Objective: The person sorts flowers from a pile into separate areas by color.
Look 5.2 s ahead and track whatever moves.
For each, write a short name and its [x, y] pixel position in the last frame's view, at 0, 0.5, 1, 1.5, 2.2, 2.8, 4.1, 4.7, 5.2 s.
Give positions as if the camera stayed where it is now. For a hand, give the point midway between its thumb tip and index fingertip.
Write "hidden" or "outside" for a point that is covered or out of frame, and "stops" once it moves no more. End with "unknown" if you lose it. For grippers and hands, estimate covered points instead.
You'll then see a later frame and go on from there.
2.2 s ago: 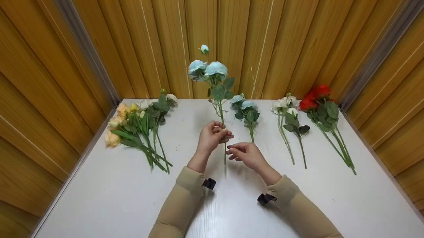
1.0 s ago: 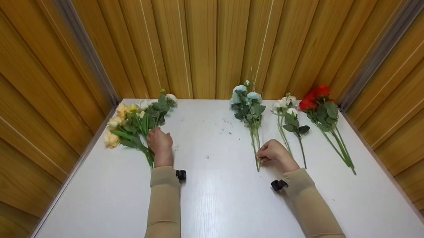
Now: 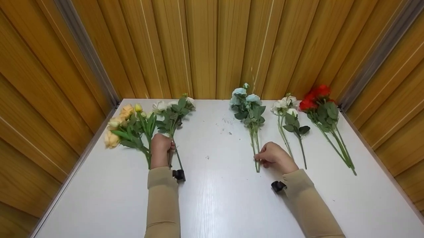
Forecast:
white flower spray with bud: [172, 122] [170, 109] [187, 96] [226, 96] [254, 100] [287, 113] [293, 123] stops
single white rose: [166, 126] [166, 126] [166, 126] [166, 126] [166, 126] [166, 126] [174, 128] [182, 116] [198, 108]
left hand: [175, 143] [174, 131] [192, 123] [230, 130] [217, 130] [176, 140] [179, 144] [190, 133] [211, 127]
right hand: [261, 161] [263, 156] [258, 147] [237, 149] [255, 147] [292, 150] [301, 160] [283, 144] [246, 148]

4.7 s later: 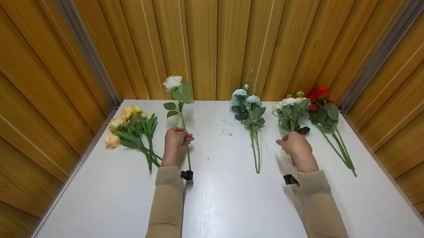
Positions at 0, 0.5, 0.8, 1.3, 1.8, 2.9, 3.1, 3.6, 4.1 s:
single white rose: [182, 116] [198, 108] [215, 109] [244, 108] [284, 111] [286, 129] [286, 128] [285, 129] [283, 131]
yellow tulip: [144, 130] [144, 130] [144, 130] [144, 130] [144, 130] [152, 128] [155, 127] [158, 129] [156, 111]
left hand: [191, 134] [211, 128] [229, 132] [215, 127] [166, 130] [160, 148] [162, 147] [162, 143] [170, 131]
right hand: [283, 145] [246, 149] [236, 153] [254, 147] [288, 140] [295, 160] [295, 159] [295, 158] [294, 150]

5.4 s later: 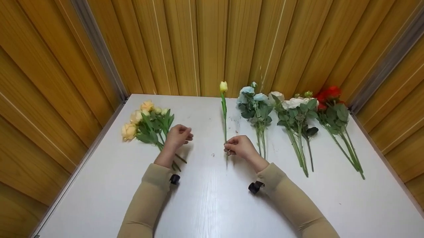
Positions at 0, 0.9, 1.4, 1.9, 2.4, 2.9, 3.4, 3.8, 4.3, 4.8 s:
yellow tulip: [225, 116] [227, 128] stops
cream tulip: [152, 132] [152, 132] [153, 131] [170, 117] [210, 117] [225, 123] [228, 127] stops
cream tulip: [165, 130] [165, 130] [165, 130] [165, 130] [165, 130] [165, 130] [165, 130] [165, 129] [170, 128] [180, 120]
left hand: [194, 131] [163, 147] [161, 144] [178, 130] [216, 130] [198, 131] [174, 141] [172, 141] [180, 138] [187, 132]
right hand: [228, 148] [232, 155] [233, 156] [223, 151] [215, 148] [231, 150] [234, 150] [232, 152] stops

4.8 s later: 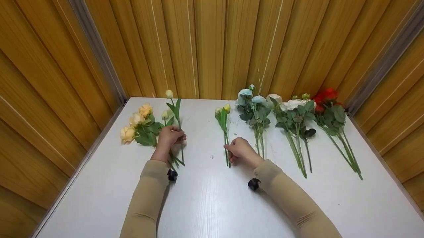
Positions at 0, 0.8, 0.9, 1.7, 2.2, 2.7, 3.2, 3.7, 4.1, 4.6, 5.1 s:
cream tulip: [179, 122] [211, 119] [211, 119] [227, 129] stops
cream tulip: [166, 134] [166, 134] [166, 134] [166, 134] [167, 135] [170, 133] [177, 130] [198, 122] [207, 123] [214, 123] [226, 129]
left hand: [186, 134] [218, 133] [219, 134] [172, 141] [170, 142] [171, 139] [181, 135] [203, 129] [213, 130] [197, 134] [163, 140]
right hand: [229, 153] [216, 149] [217, 149] [231, 148] [232, 152] [233, 152] [232, 148] [214, 148] [212, 149] [221, 149] [229, 151]

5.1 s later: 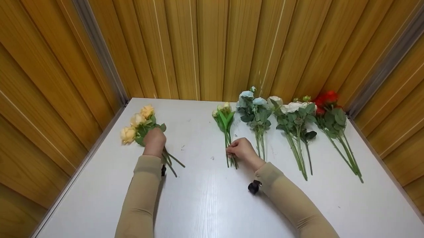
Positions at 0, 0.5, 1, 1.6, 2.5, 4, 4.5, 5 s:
peach rose with leaves: [157, 130] [157, 131] [161, 130] [169, 117] [194, 119] [197, 131] stops
pale peach rose with bare stem: [153, 141] [153, 141] [153, 141] [153, 141] [153, 141] [156, 129] [172, 117] [192, 113]
left hand: [164, 141] [164, 144] [170, 141] [178, 130] [179, 140] [166, 139] [182, 132] [167, 147]
right hand: [230, 152] [230, 155] [232, 153] [215, 153] [198, 152] [194, 156] [185, 155] [195, 150]

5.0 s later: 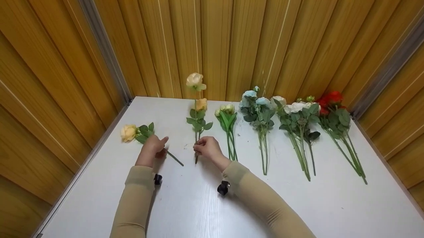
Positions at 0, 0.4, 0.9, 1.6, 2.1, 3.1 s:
pale peach rose with bare stem: [195, 112] [207, 120] [207, 127] stops
large peach rose with leaves: [150, 141] [150, 140] [157, 136] [165, 129] [181, 120] [203, 125]
left hand: [170, 145] [166, 150] [163, 144] [172, 133] [188, 126] [205, 138]
right hand: [198, 149] [205, 149] [206, 151] [202, 150] [186, 152] [203, 151]

